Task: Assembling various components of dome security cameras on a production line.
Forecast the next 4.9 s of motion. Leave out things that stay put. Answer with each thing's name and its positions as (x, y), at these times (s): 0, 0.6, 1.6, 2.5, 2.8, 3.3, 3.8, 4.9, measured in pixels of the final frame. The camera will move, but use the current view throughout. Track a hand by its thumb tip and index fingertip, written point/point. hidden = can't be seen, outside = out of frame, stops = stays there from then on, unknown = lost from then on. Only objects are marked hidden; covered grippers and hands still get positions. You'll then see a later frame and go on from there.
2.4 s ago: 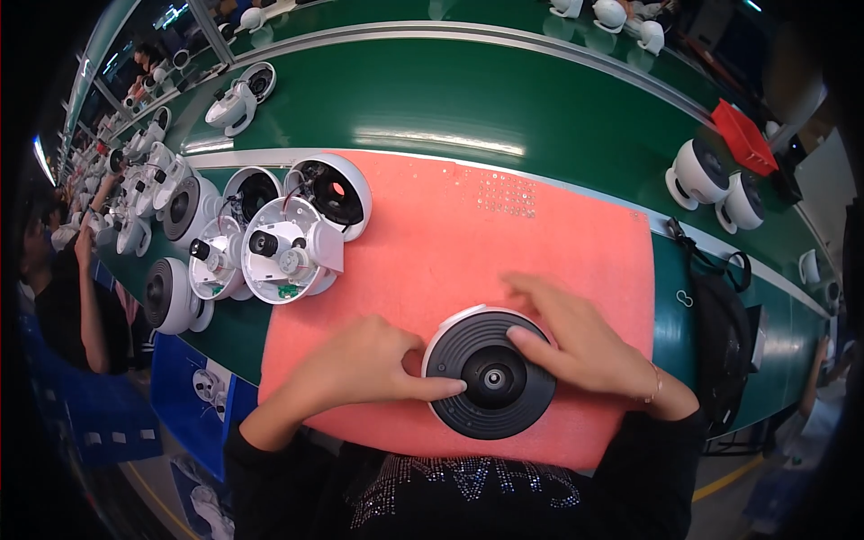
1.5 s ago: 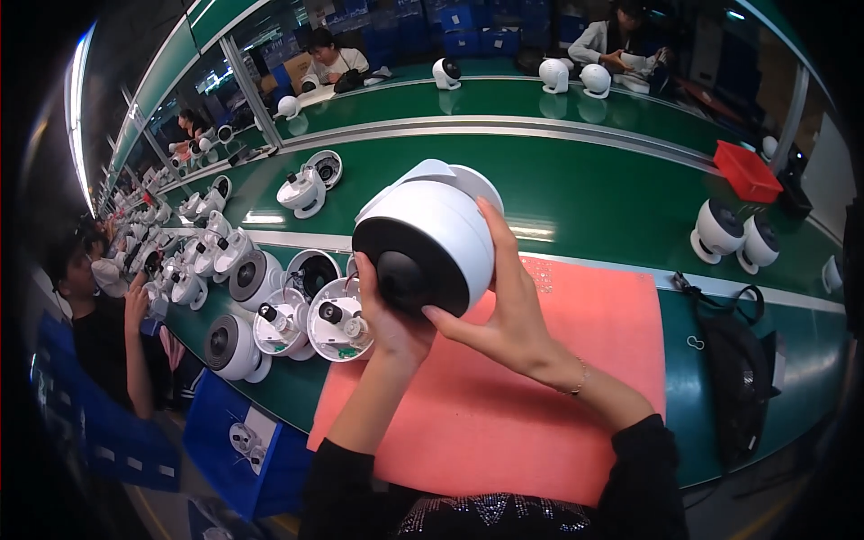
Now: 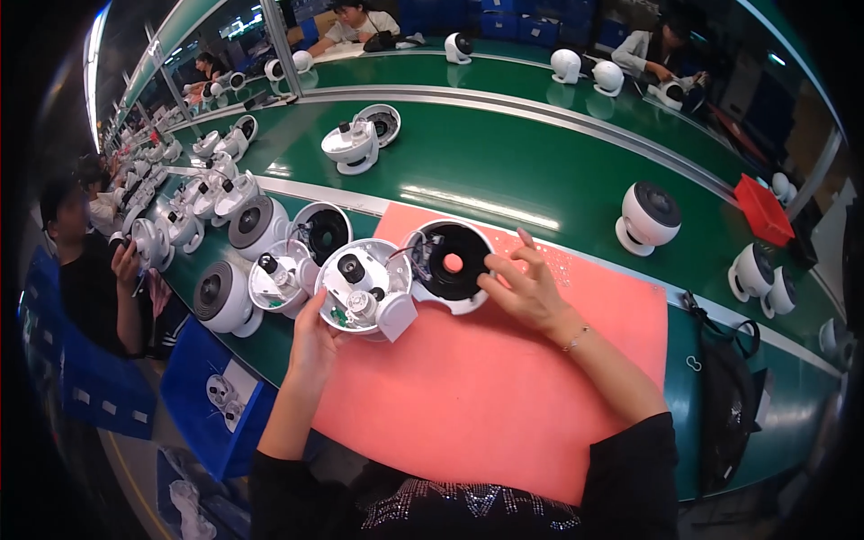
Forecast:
white dome camera with black face: (394, 281) (461, 409) (446, 399) (433, 390) (437, 393) (430, 298) (455, 212) (621, 212)
white dome camera with black face: (359, 139) (359, 139) (359, 139) (359, 139) (359, 139) (359, 139) (359, 139) (500, 167)
left hand: (321, 289)/(342, 284) (500, 408)/(500, 402) (422, 439)/(380, 429) (417, 432)/(377, 423) (419, 428)/(414, 390) (416, 380)/(389, 268) (373, 191)/(416, 186) (463, 165)/(464, 172)
right hand: (498, 282)/(484, 283) (509, 433)/(499, 377) (478, 373)/(511, 380) (463, 445)/(421, 407) (462, 393)/(457, 351) (439, 354)/(465, 253) (445, 269)/(495, 181) (620, 211)/(663, 193)

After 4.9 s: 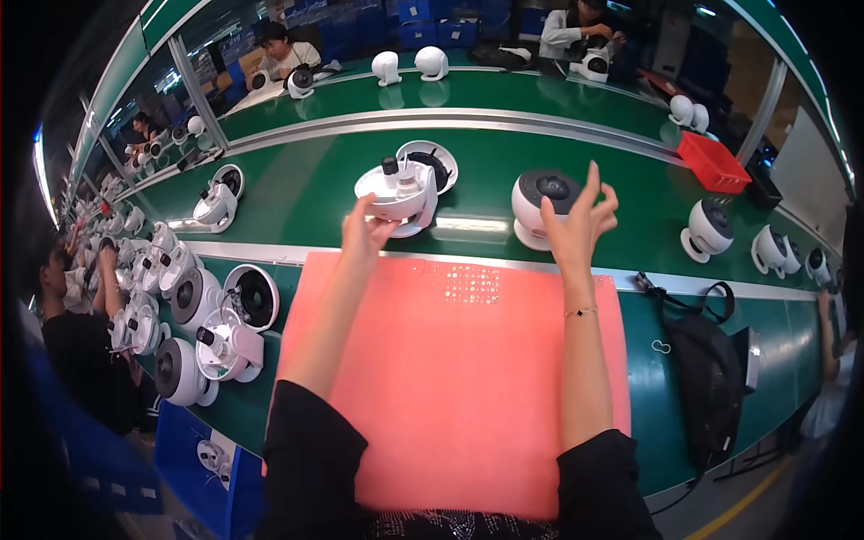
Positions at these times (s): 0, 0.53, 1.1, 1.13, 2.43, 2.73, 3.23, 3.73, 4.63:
white dome camera with black face: (545, 208) (544, 231) stops
white dome camera with black face: (405, 189) (353, 257) (379, 402) (380, 402) (378, 402) (376, 399) (370, 402) (372, 397) (340, 254)
left hand: (371, 194)/(378, 197) (283, 226)/(309, 226) (424, 338)/(435, 348) (404, 332)/(414, 339) (374, 446)/(351, 413) (366, 431)/(334, 428) (367, 437)/(331, 431) (371, 426)/(364, 382) (282, 277)/(323, 238)
right hand: (547, 204)/(592, 174) (465, 255)/(453, 230) (398, 391)/(394, 357) (400, 392)/(401, 358) (398, 391)/(436, 369) (392, 364)/(445, 362) (402, 439)/(357, 414) (379, 386)/(383, 348) (354, 335)/(398, 220)

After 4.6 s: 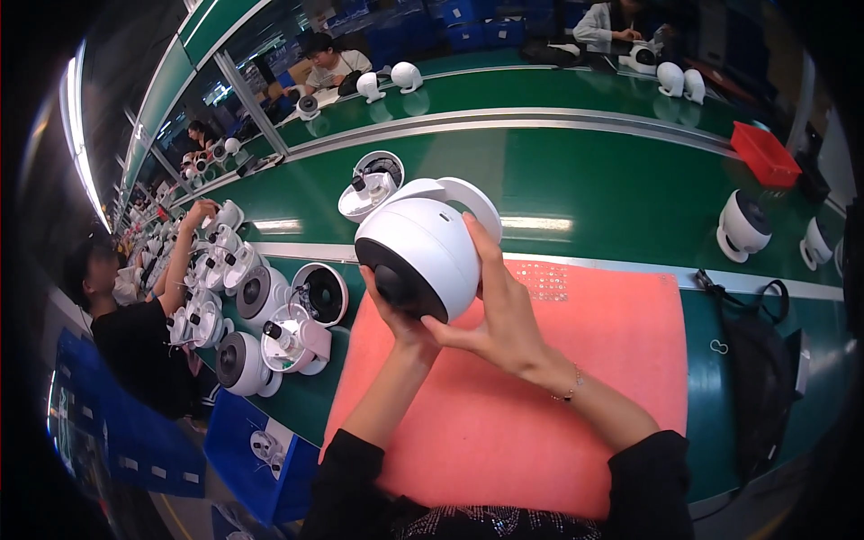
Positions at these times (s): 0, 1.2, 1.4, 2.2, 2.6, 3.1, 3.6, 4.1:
white dome camera with black face: (423, 250) (618, 211) stops
white dome camera with black face: (369, 186) (414, 212) (417, 234) (449, 375) (438, 383) (430, 385) stops
left hand: (356, 273)/(395, 236) (352, 208)/(371, 217) (332, 222)/(364, 231) (481, 320)/(496, 318) (410, 417)/(411, 402) (424, 467)/(438, 422) (425, 414)/(402, 406) (427, 412)/(393, 416)
right hand: (429, 329)/(473, 218) (506, 263)/(498, 213) (516, 262)/(496, 247) (475, 356)/(464, 329) (485, 393)/(495, 352) (481, 415)/(491, 370) (462, 365)/(491, 362) (455, 370)/(468, 347)

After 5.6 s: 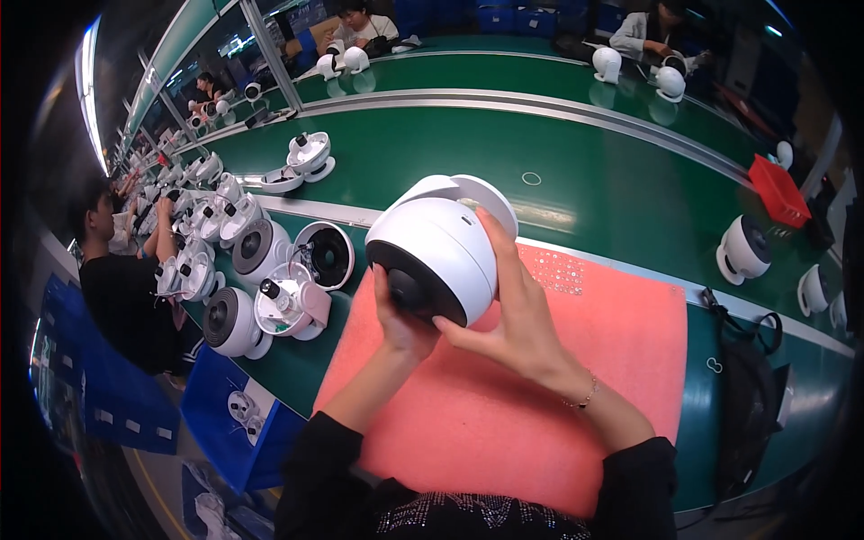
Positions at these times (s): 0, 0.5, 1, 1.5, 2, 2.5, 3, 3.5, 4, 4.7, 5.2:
white dome camera with black face: (436, 252) (467, 231) (623, 202) (617, 222) stops
white dome camera with black face: (300, 285) (300, 285) (297, 285) (344, 286) (374, 376) (330, 409) (317, 398) (305, 388) (289, 384) (225, 324) (188, 213)
left hand: (366, 262)/(409, 234) (417, 226)/(449, 221) (273, 321)/(277, 312) (276, 300)/(295, 285) (334, 297)/(355, 300) (402, 349)/(419, 356) (369, 459)/(347, 416) (350, 443)/(326, 435) (333, 440)/(309, 432) (323, 426)/(302, 343) (229, 279)/(285, 248)
right hand: (443, 326)/(480, 210) (481, 264)/(513, 198) (617, 202)/(615, 218) (460, 317)/(412, 292) (462, 408)/(431, 365) (464, 413)/(444, 369) (408, 409)/(425, 381) (395, 381)/(436, 369) (349, 449)/(323, 408) (317, 399)/(321, 314) (292, 329)/(325, 211)

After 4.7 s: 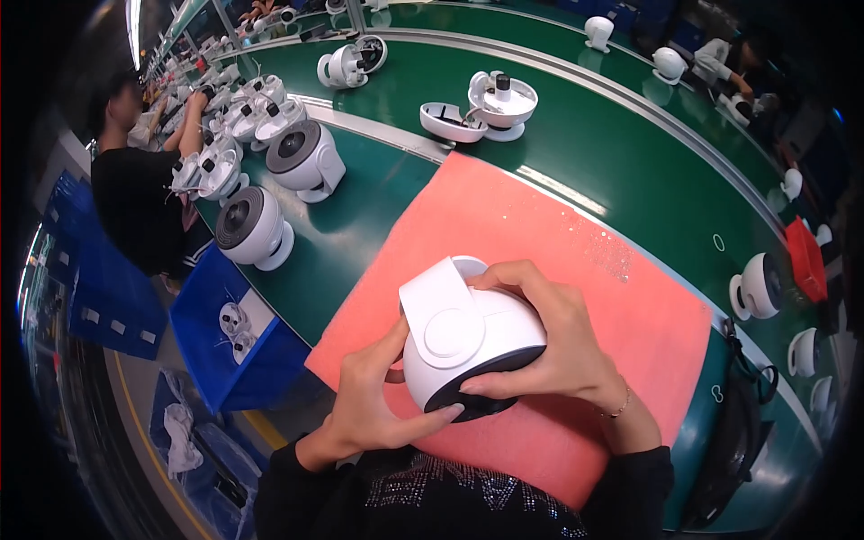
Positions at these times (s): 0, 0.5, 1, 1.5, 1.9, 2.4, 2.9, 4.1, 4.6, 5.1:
white dome camera with black face: (468, 340) (543, 142) (750, 194) (715, 204) (747, 224) (747, 224) (747, 224) (749, 261) (747, 241) (708, 196)
white dome camera with open cover: (486, 109) (486, 109) (486, 109) (486, 109) (486, 109) (605, 150) (665, 180) (531, 259) (539, 256) (539, 256)
left hand: (452, 407)/(428, 305) (347, 216)/(409, 178) (488, 130)/(516, 138) (547, 143)/(494, 137) (533, 101)/(523, 86) (568, 137)/(563, 125) (590, 143)/(590, 126) (485, 231)/(479, 198) (613, 170)/(623, 130) (590, 144)/(637, 130)
right hand: (468, 384)/(483, 284) (454, 302)/(527, 166) (562, 214)/(601, 161) (664, 204)/(666, 221) (642, 209)/(633, 209) (582, 217)/(585, 202) (553, 246)/(536, 198) (751, 244)/(774, 260) (751, 248)/(745, 246) (665, 253)/(741, 198)

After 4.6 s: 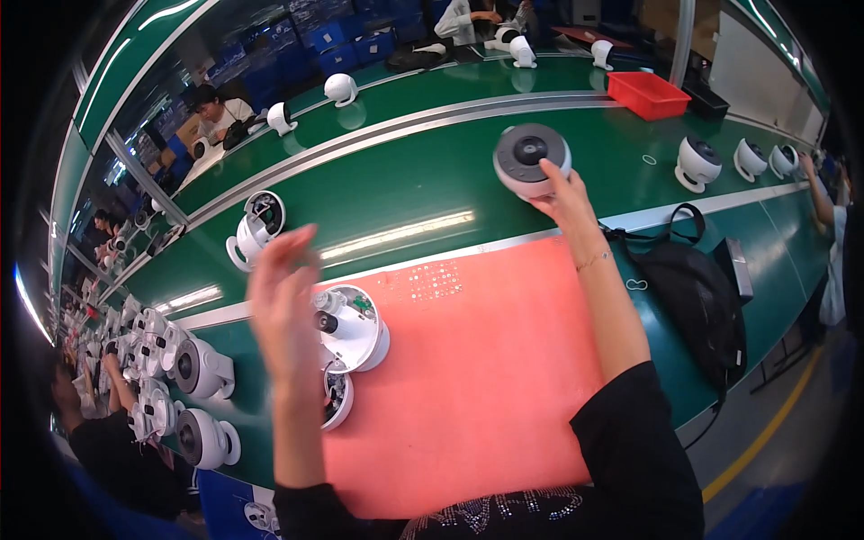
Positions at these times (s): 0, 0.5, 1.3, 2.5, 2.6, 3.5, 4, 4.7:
white dome camera with black face: (532, 162) (372, 214) (416, 216) (505, 173) (494, 173) (544, 169) (561, 164) (552, 156)
white dome camera with open cover: (254, 229) (254, 229) (254, 229) (254, 229) (254, 229) (263, 255) (236, 350) (242, 361)
left hand: (305, 267)/(301, 227) (308, 247)/(344, 194) (387, 254)/(378, 204) (317, 150)/(270, 142) (309, 157)/(260, 146) (229, 265)/(248, 265) (219, 379)/(227, 364) (237, 403)/(240, 396)
right hand: (543, 162)/(548, 162) (401, 277)/(414, 174) (410, 252)/(435, 178) (516, 165)/(554, 174) (496, 161)/(536, 169) (546, 164)/(549, 180) (562, 183)/(561, 153) (567, 173)/(564, 143)

